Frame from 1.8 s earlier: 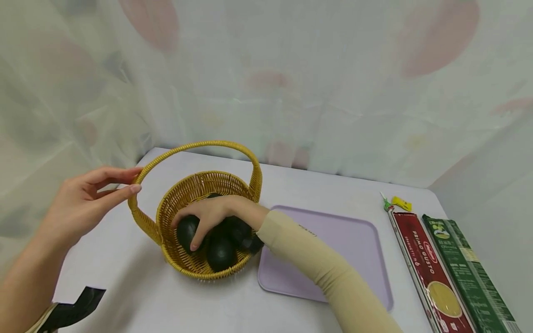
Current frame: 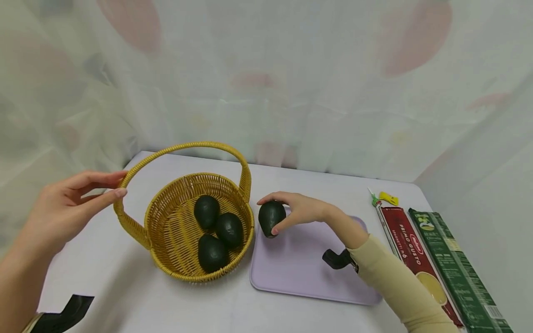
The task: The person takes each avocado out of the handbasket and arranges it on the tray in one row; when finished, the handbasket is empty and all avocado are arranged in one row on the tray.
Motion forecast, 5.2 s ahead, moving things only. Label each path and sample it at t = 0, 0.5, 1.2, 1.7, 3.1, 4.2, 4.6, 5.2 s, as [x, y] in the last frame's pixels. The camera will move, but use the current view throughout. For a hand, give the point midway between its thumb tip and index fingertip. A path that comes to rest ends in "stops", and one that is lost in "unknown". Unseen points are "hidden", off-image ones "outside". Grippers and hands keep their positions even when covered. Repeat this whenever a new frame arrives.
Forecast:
dark green avocado: [272, 218] [273, 232] [271, 235] stops
right hand: [259, 219] [259, 233] [256, 233] [257, 232] [242, 216] [212, 230] [212, 231] [213, 235]

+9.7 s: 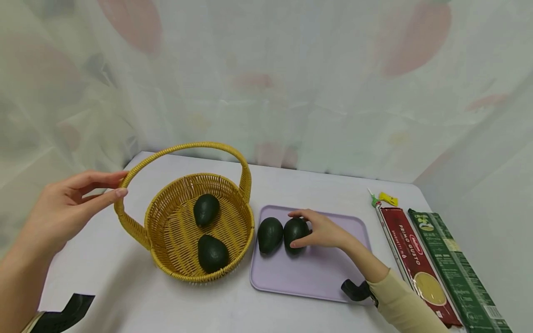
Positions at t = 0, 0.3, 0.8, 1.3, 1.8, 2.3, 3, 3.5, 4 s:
right hand: [284, 230] [284, 228] [284, 221] [274, 215] [254, 213] [228, 218] [203, 235] [194, 243] [193, 246]

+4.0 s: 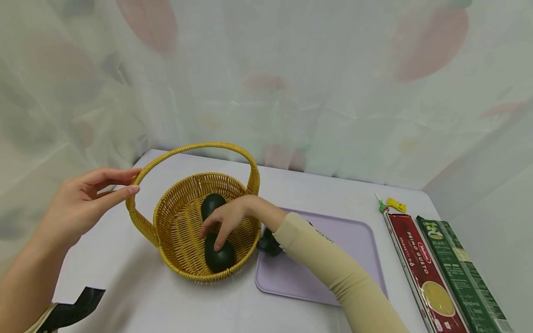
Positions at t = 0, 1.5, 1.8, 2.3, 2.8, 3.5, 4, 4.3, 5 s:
dark green avocado: [220, 253] [223, 253] [224, 252] [236, 238] [266, 227] [306, 222] [327, 225] [332, 233] [329, 242]
right hand: [200, 245] [211, 256] [210, 253] [220, 240] [253, 225] [297, 218] [323, 218] [331, 225] [325, 236]

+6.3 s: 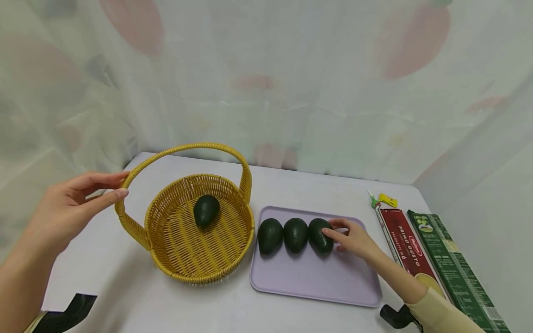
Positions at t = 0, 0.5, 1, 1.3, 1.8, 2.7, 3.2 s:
right hand: [320, 227] [318, 214] [297, 206] [276, 204] [245, 209] [205, 210] [195, 202]

